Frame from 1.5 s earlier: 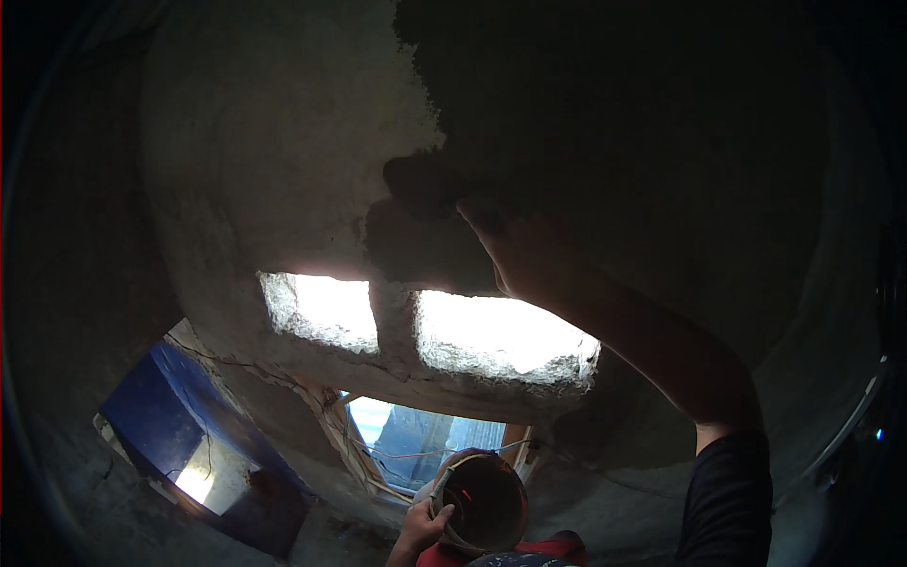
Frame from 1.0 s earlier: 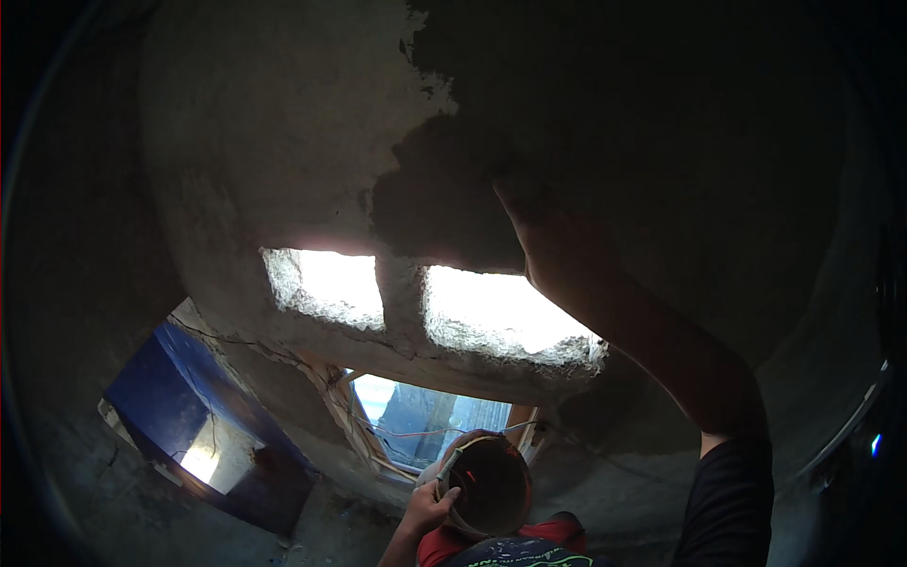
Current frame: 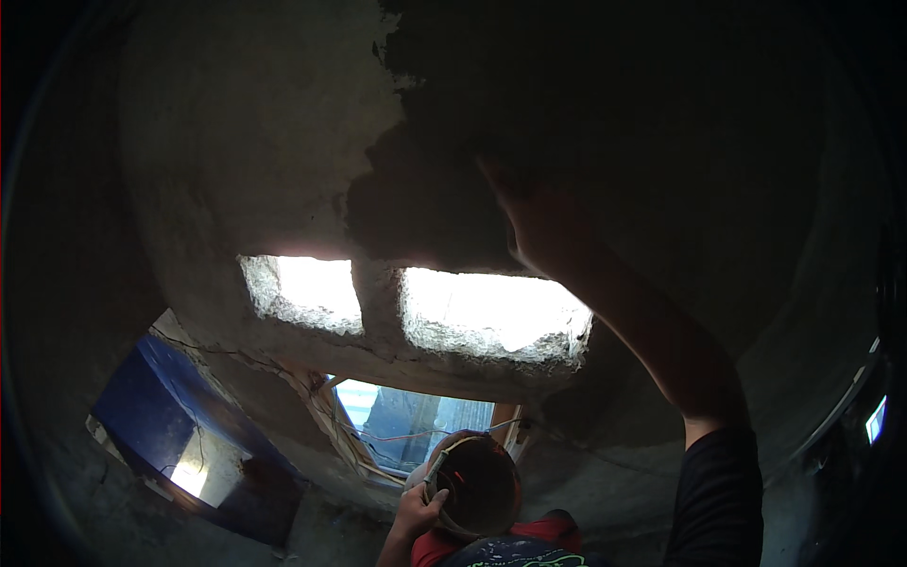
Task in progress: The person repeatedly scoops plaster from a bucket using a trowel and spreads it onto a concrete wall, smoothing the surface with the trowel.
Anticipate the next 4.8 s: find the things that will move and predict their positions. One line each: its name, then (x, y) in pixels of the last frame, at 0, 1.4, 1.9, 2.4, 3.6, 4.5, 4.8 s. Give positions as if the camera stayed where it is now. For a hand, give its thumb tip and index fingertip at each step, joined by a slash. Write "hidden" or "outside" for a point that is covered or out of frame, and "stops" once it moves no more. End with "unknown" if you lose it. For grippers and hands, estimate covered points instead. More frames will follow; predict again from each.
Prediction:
plaster-coated orange bucket: (472, 485) (475, 489) (437, 480) (424, 477) (455, 480) (432, 474) (423, 474)
metal plastering trowel: (456, 146) (446, 302) (519, 471) (484, 492) (523, 514) (520, 468) (512, 489)
left hand: (444, 494)/(441, 491) (447, 495)/(443, 493) (398, 490)/(400, 486) (381, 482)/(381, 476) (416, 484)/(416, 489) (393, 482)/(395, 476) (386, 484)/(386, 480)
right hand: (515, 212)/(489, 166) (504, 364)/(499, 322) (558, 500)/(528, 502) (524, 517)/(517, 493) (569, 504)/(554, 496) (561, 487)/(551, 473) (541, 517)/(538, 503)

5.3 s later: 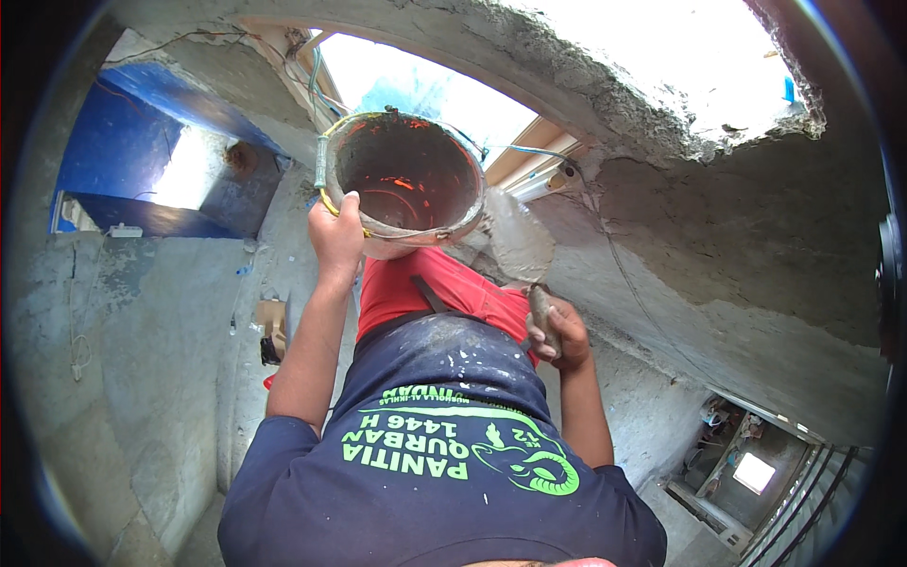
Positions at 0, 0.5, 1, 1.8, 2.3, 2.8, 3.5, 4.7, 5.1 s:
plaster-coated orange bucket: (404, 181) (363, 193) (375, 188) (384, 188) (399, 187) (380, 189) (380, 190) (395, 204) (413, 187)
metal plastering trowel: (523, 251) (511, 263) (538, 275) (478, 215) (458, 219) (504, 267) (453, 193) (502, 255) (516, 274)
left hand: (352, 195)/(353, 190) (307, 219)/(309, 218) (313, 207)/(315, 202) (325, 207)/(326, 199) (338, 204)/(340, 195) (319, 205)/(323, 200) (325, 204)/(327, 195) (336, 237)/(339, 230) (355, 216)/(357, 213)
right hand: (554, 309)/(522, 294) (526, 300)/(532, 285) (543, 316)/(531, 309) (491, 244)/(501, 228) (491, 279)/(502, 249) (521, 304)/(530, 290) (466, 233)/(452, 257) (556, 287)/(552, 256) (583, 304)/(562, 282)

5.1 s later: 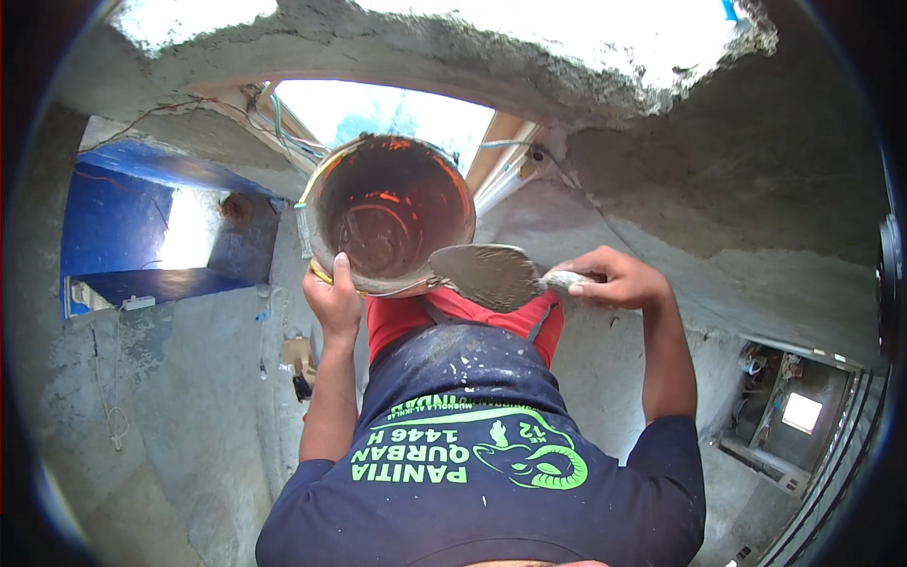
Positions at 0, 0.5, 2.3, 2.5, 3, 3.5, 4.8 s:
plaster-coated orange bucket: (390, 214) (388, 220) (414, 144) (434, 160) (414, 209) (396, 226) (476, 153)
metal plastering trowel: (502, 278) (603, 6) hidden hidden (502, 207) (421, 203) hidden
left hand: (341, 254)/(343, 249) (348, 255)/(341, 252) (377, 219)/(372, 230) (379, 214)/(372, 219) (342, 227)/(333, 246) (307, 245)/(292, 273) (382, 165)/(380, 166)
right hand: (574, 294)/(550, 276) (694, 191)/(668, 123) (520, 274)/(530, 250) (530, 293)/(530, 273) (580, 235)/(576, 204) (499, 215)/(483, 195) unknown

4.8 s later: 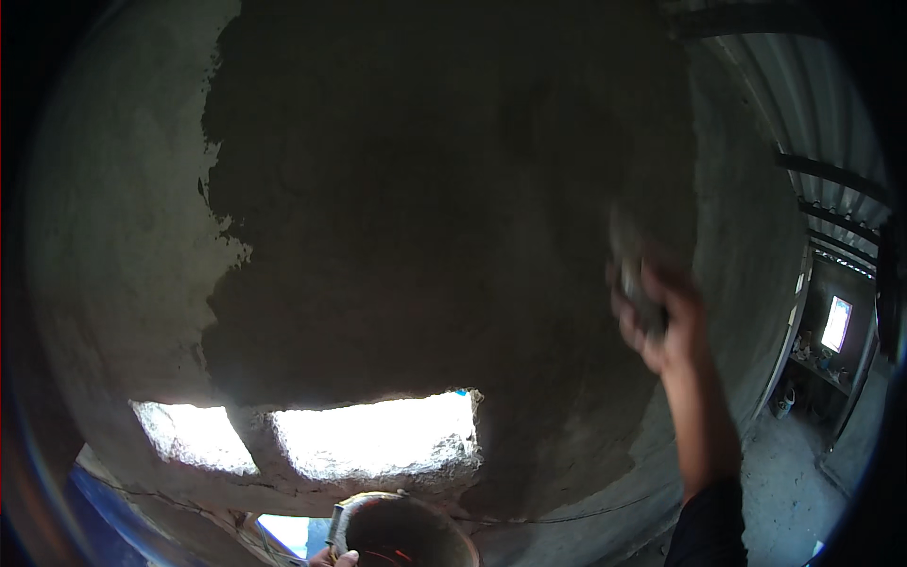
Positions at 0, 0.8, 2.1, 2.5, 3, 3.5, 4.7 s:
plaster-coated orange bucket: (404, 534) (355, 527) hidden (351, 533) (342, 543) (352, 544) (359, 559)
metal plastering trowel: (628, 255) outside outside outside outside (551, 12) (512, 72)
left hand: (353, 555)/(353, 558) outside outside outside outside outside outside
right hand: (655, 265)/(619, 246) (590, 3)/outside (607, 6)/(616, 2) (643, 23)/(642, 1) (597, 16)/outside (606, 42)/(593, 14) (585, 119)/(570, 78)

